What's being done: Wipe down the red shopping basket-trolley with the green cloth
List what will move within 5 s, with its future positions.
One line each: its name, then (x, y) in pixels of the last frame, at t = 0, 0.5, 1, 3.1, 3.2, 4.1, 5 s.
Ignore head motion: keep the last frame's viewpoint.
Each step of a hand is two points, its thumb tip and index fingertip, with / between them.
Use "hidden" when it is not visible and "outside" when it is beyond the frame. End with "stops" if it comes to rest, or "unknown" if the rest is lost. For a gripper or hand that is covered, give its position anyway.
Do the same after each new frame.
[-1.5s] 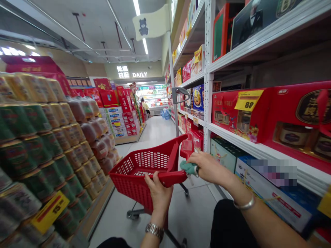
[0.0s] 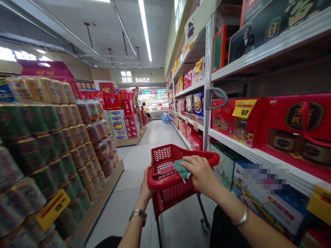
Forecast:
red shopping basket-trolley: hidden (173, 177) (172, 175) hidden (166, 177) (163, 176) (166, 169)
green cloth: (183, 169) (210, 158) (209, 156) (195, 165) (195, 165) (177, 168) (193, 156)
right hand: (192, 171)/(178, 165) (219, 161)/(206, 154) (218, 160)/(206, 153) (196, 169)/(189, 162) (198, 166)/(191, 160) (178, 172)/(172, 169) (197, 157)/(192, 155)

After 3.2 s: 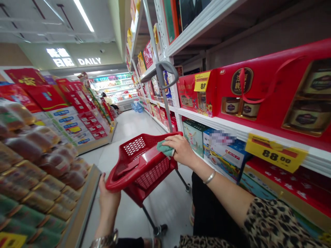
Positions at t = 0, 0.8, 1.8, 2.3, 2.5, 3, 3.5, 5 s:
red shopping basket-trolley: (143, 167) (138, 168) (141, 160) (142, 157) (143, 157) (144, 158) (144, 157) (142, 161)
green cloth: (165, 147) (147, 156) (164, 140) (154, 146) (164, 140) (162, 146) (137, 161) (157, 139)
left hand: (121, 179)/(108, 172) (107, 172)/(109, 170) unknown
right hand: (168, 148)/(161, 145) (149, 160)/(143, 159) (168, 140)/(163, 139) (159, 146)/(154, 145) (166, 139)/(161, 138) (165, 145)/(159, 144) (133, 169)/(124, 171) (164, 138)/(156, 140)

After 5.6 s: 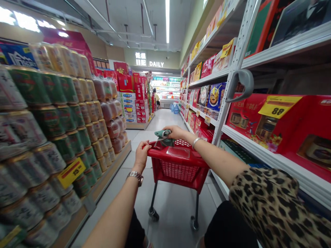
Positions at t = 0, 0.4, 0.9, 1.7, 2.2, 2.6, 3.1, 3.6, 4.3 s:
red shopping basket-trolley: (178, 163) (179, 166) (182, 162) (181, 164) (178, 163) (180, 162) (185, 157) (182, 160) (180, 162)
green cloth: (164, 136) (166, 147) (197, 151) (188, 149) (182, 151) (183, 152) (173, 165) (212, 170) (201, 163)
right hand: (168, 139)/(161, 134) (175, 149)/(167, 150) (199, 154)/(192, 156) (195, 146)/(188, 140) (184, 168)/(179, 151) (187, 160)/(180, 153) (174, 175)/(169, 172) (219, 179)/(212, 174) (208, 172)/(200, 168)

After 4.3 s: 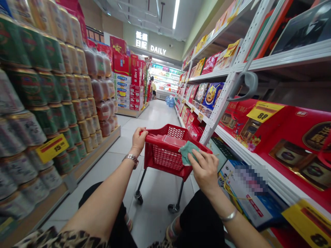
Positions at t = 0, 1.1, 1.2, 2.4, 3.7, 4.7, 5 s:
red shopping basket-trolley: (169, 150) (165, 153) (165, 153) (176, 148) (174, 143) (173, 148) (174, 146)
green cloth: (188, 152) (158, 137) (164, 139) (194, 144) (176, 147) (186, 153) (180, 155)
left hand: (146, 132)/(145, 133) (146, 132)/(146, 135) (145, 132)/(146, 135) (161, 135)/(161, 133) (151, 132)/(155, 131) (149, 130)/(153, 131) (149, 130)/(154, 131)
right hand: (194, 160)/(187, 157) (165, 142)/(157, 139) (171, 144)/(162, 139) (200, 152)/(191, 143) (176, 151)/(173, 150) (190, 161)/(184, 151) (184, 163)/(179, 153)

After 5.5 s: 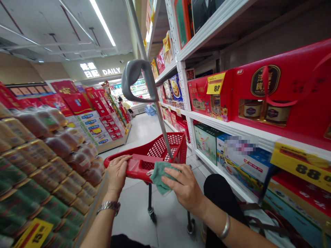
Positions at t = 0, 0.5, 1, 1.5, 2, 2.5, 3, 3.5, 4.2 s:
green cloth: (162, 176) (178, 165) (154, 183) (167, 173) (184, 162) (174, 162) (180, 163) (147, 175) (156, 169)
right hand: (170, 181)/(160, 180) (186, 169)/(175, 163) (163, 188)/(153, 187) (178, 175)/(167, 171) (188, 166)/(183, 159) (179, 167)/(172, 160) (187, 168)/(179, 162) (156, 179)/(144, 174) (164, 172)/(153, 166)

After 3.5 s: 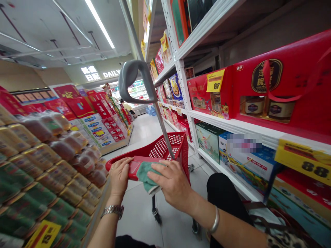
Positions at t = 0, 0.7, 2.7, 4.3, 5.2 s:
red shopping basket-trolley: (162, 160) (160, 160) (164, 167) (168, 166) (172, 171)
green cloth: (148, 176) (157, 170) (162, 169) (162, 171) (168, 168)
left hand: (125, 164)/(134, 160) (128, 164)/(135, 159) (117, 166)/(114, 162) (126, 173)/(117, 162) (120, 176)/(112, 165)
right hand: (157, 180)/(145, 176) (165, 173)/(154, 167) (167, 173)/(157, 172) (170, 173)/(158, 168) (175, 171)/(164, 167)

